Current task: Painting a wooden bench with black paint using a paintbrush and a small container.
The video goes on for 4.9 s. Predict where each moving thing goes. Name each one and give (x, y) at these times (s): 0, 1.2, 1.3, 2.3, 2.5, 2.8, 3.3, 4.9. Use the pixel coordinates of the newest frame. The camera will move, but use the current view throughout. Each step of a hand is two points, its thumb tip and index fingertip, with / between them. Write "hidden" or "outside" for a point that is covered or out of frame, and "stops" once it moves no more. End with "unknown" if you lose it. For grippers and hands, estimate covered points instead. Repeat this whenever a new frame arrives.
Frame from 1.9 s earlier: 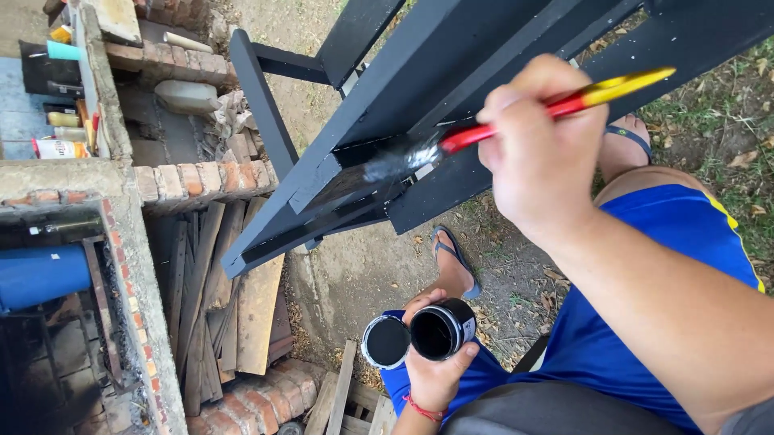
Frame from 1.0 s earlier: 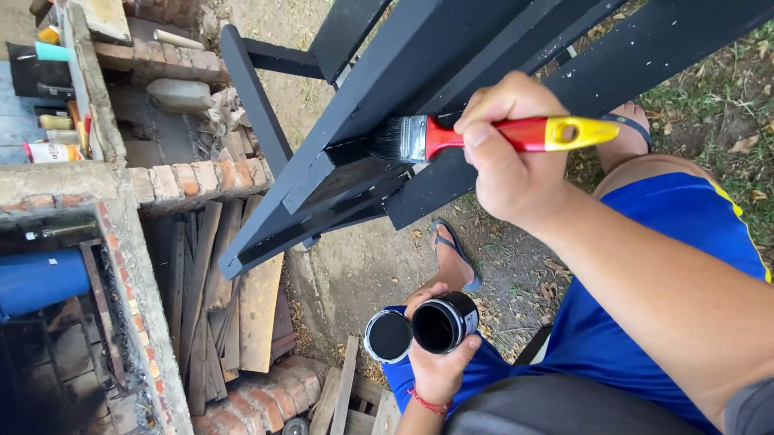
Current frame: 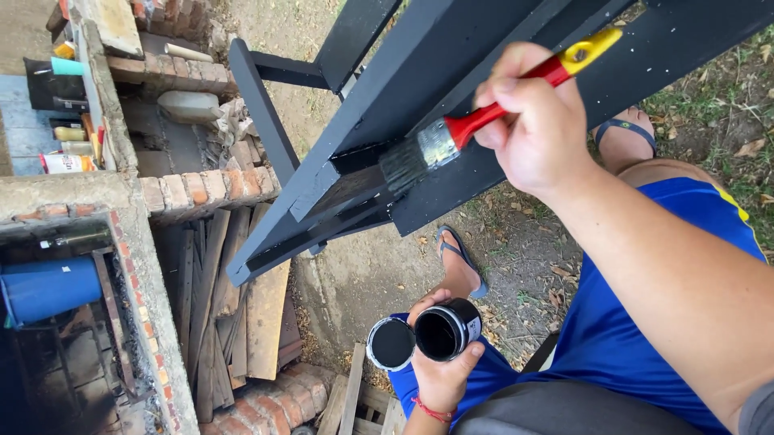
paintbrush with red and yellow handle: (481, 118) (469, 135) (499, 95) (459, 119) (485, 97) (465, 114) (453, 126) hidden
small black paint container with attached lid: (445, 330) (448, 323) (447, 326) (453, 322) (455, 319) (454, 314) (456, 316) (419, 400)
left hand: (478, 343)/(437, 299) (479, 340)/(441, 295) (479, 342)/(441, 297) (485, 339)/(446, 294) (489, 335)/(450, 289) (487, 332)/(448, 287) (488, 333)/(449, 289) (460, 404)/(399, 367)
right hand: (500, 87)/(494, 100) (491, 101)/(488, 114) (518, 72)/(517, 81) (466, 87)/(493, 114) (492, 67)/(502, 97) (475, 87)/(487, 119) (452, 98)/(477, 127) unknown

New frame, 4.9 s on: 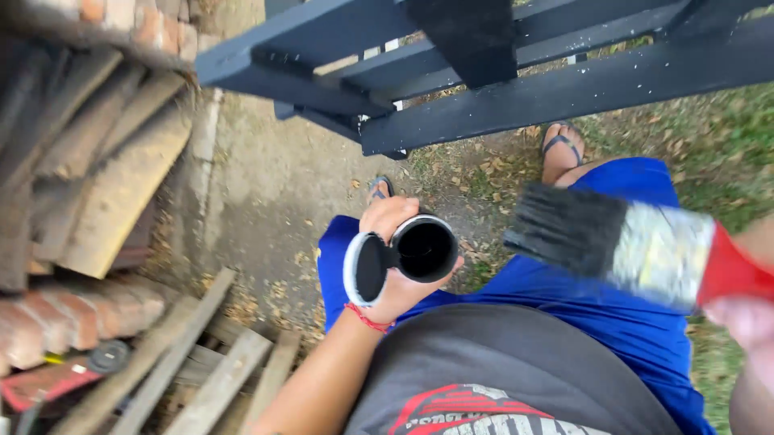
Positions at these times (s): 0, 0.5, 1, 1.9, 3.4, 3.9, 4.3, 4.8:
paintbrush with red and yellow handle: hidden outside outside (465, 431) (670, 108) (583, 63) (569, 66) (588, 69)
small black paint container with attached lid: (422, 249) (413, 331) (392, 334) (399, 343) (379, 264) (330, 235) (341, 218) (340, 218)
left hand: (462, 260)/(417, 211) (428, 342)/(399, 288) (426, 375)/(393, 294) (437, 377)/(398, 301) (409, 280)/(378, 236) (352, 238)/(319, 216) (364, 226)/(331, 201) (363, 226)/(327, 202)

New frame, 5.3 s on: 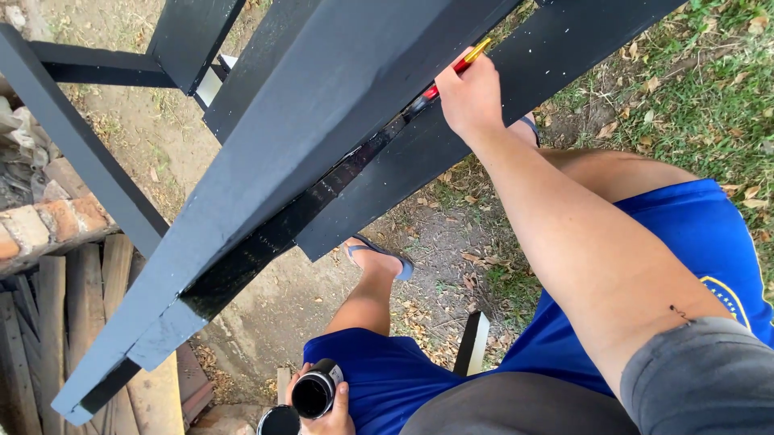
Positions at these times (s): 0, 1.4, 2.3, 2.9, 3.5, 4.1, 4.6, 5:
paintbrush with red and yellow handle: (437, 88) (441, 100) (442, 106) (448, 92) (449, 78) (435, 102) (465, 97) (424, 134)
small black paint container with attached lid: (317, 389) (316, 385) (316, 380) (316, 380) (317, 381) (318, 378) (320, 374) (320, 369)
left hand: (343, 382)/(298, 374) (343, 378)/(296, 370) (343, 373)/(295, 368) (343, 374)/(296, 368) (343, 374)/(298, 368) (344, 373)/(298, 367) (346, 369)/(305, 361) (346, 365)/(307, 354)
right hand: (454, 72)/(460, 83) (454, 87)/(470, 89) (448, 88)/(461, 100) (456, 79)/(460, 85) (464, 69)/(469, 77) (445, 95)/(460, 97) (478, 78)/(480, 96) (438, 104)/(451, 122)

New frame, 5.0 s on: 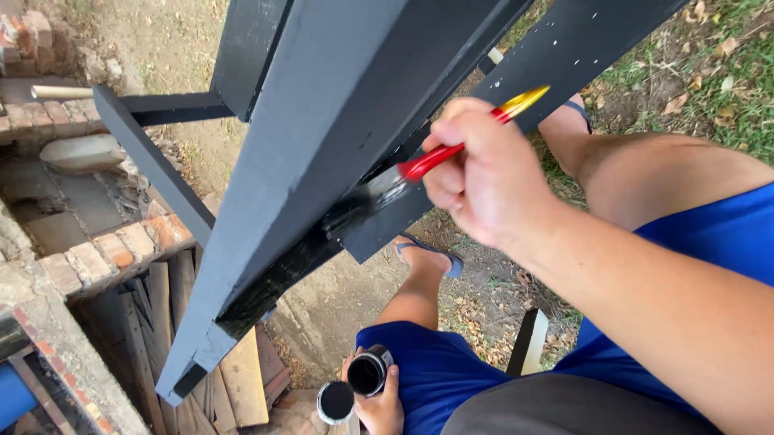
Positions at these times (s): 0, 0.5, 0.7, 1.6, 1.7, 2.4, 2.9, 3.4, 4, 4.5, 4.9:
paintbrush with red and yellow handle: (429, 161) (422, 195) (457, 137) (432, 159) (426, 158) (460, 134) (372, 245) (423, 183) (474, 308) outside (586, 237)
small black paint container with attached lid: (369, 370) (370, 372) (370, 373) (371, 372) (372, 371) (373, 371) (374, 373) (374, 377) (376, 379) (385, 393) (397, 404)
left hand: (392, 367)/(357, 355) (393, 366)/(358, 354) (393, 367)/(357, 356) (394, 366)/(357, 355) (394, 366)/(359, 354) (395, 367)/(358, 356) (397, 368)/(360, 357) (397, 368)/(360, 357) (398, 371)/(361, 361) (408, 388)/(371, 373) (424, 404)/(382, 386)
right hand: (441, 130)/(453, 148) (430, 157)/(451, 185) (468, 111)/(487, 139) (434, 128)/(460, 166) (428, 129)/(454, 170) (450, 102)/(472, 134) (362, 221)/(404, 257) (413, 156)/(446, 193) (477, 250)/(528, 306) outside (598, 226)/(602, 230)

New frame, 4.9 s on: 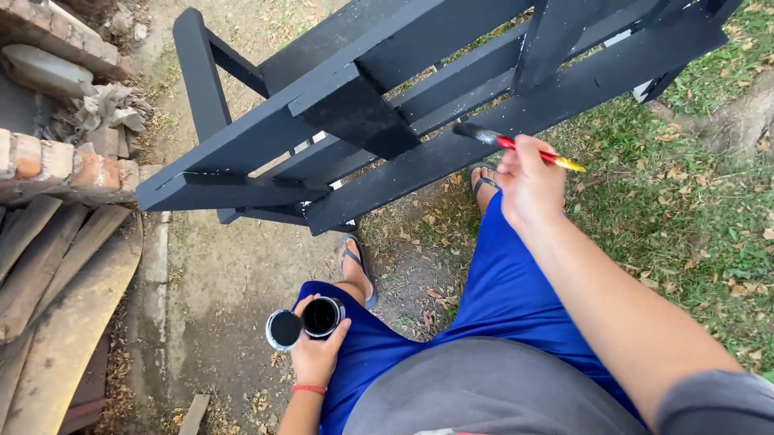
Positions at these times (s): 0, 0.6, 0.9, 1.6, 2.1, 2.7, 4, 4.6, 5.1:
paintbrush with red and yellow handle: (512, 145) (450, 111) (459, 120) (464, 113) (457, 115) hidden (464, 104) (457, 128) (472, 171)
small black paint container with attached lid: (321, 315) (307, 311) (319, 292) (323, 283) (312, 296) (312, 296) (320, 282) (317, 286) (322, 296)
left hand: (345, 320)/(314, 297) (331, 312)/(300, 294) (342, 295)/(308, 276) (347, 287)/(313, 268) (338, 302)/(301, 280) (338, 304)/(302, 280) (342, 287)/(309, 268) (339, 291)/(306, 270) (345, 299)/(317, 276)
right hand: (518, 136)/(519, 141) (455, 103)/(454, 110) (468, 107)/(467, 120) (473, 104)/(477, 110) (455, 120)/(458, 120) (456, 128)/(459, 123) (465, 98)/(472, 104) (462, 116)/(461, 132) (461, 174)/(458, 172)

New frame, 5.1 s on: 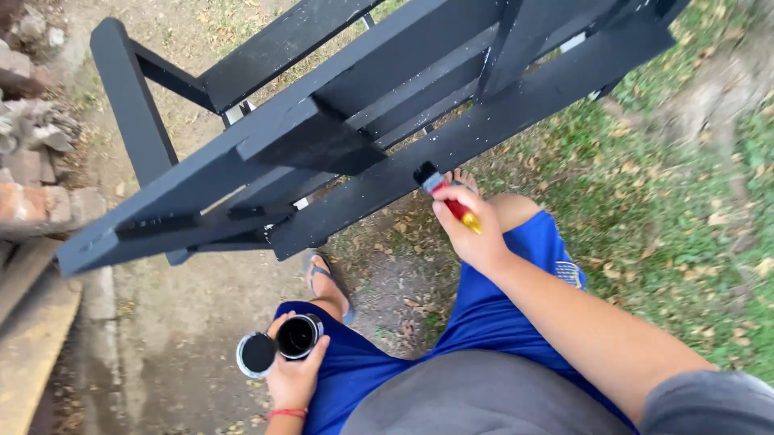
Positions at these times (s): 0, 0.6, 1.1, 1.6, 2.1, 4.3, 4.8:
paintbrush with red and yellow handle: (447, 198) (514, 303) (554, 280) (668, 213) (677, 209) hidden outside
small black paint container with attached lid: (298, 336) (362, 344) (339, 328) (337, 323) (335, 322) (341, 327) (343, 323)
left hand: (323, 337)/(291, 314) (387, 354)/(358, 324) (364, 333)/(343, 312) (362, 330)/(342, 309) (362, 328)/(343, 310) (368, 328)/(351, 314) (372, 335)/(348, 306)
right hand: (438, 203)/(434, 199) (509, 319)/(503, 315) (549, 291)/(545, 271) (666, 221)/(680, 213) (687, 212)/(704, 201) unknown

